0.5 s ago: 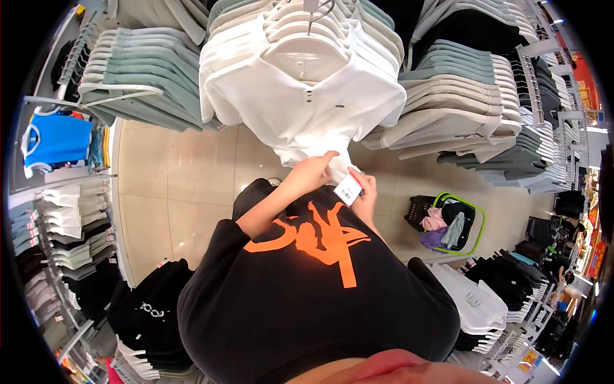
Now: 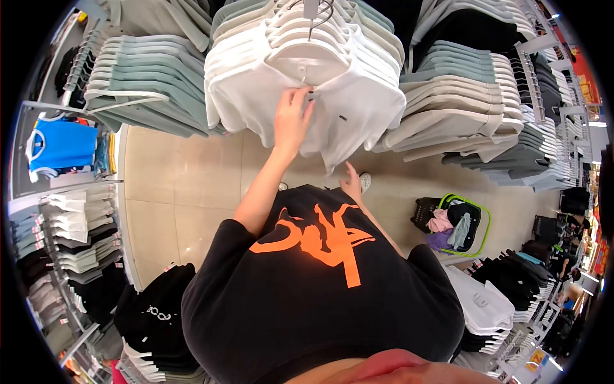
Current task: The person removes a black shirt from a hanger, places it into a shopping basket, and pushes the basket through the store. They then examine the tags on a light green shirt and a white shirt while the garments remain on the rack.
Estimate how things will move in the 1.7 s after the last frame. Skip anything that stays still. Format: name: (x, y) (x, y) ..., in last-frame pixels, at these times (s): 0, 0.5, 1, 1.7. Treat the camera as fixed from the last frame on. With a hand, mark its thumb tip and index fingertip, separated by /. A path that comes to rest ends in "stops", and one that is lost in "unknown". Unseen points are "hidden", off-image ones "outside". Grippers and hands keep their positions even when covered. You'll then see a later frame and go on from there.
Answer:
left hand: (311, 102)/(309, 89) (310, 110)/(309, 104) (310, 103)/(312, 95) (313, 110)/(315, 101)
right hand: (341, 180)/(348, 163) (325, 108)/(324, 92) (322, 106)/(323, 97) (323, 111)/(320, 105)

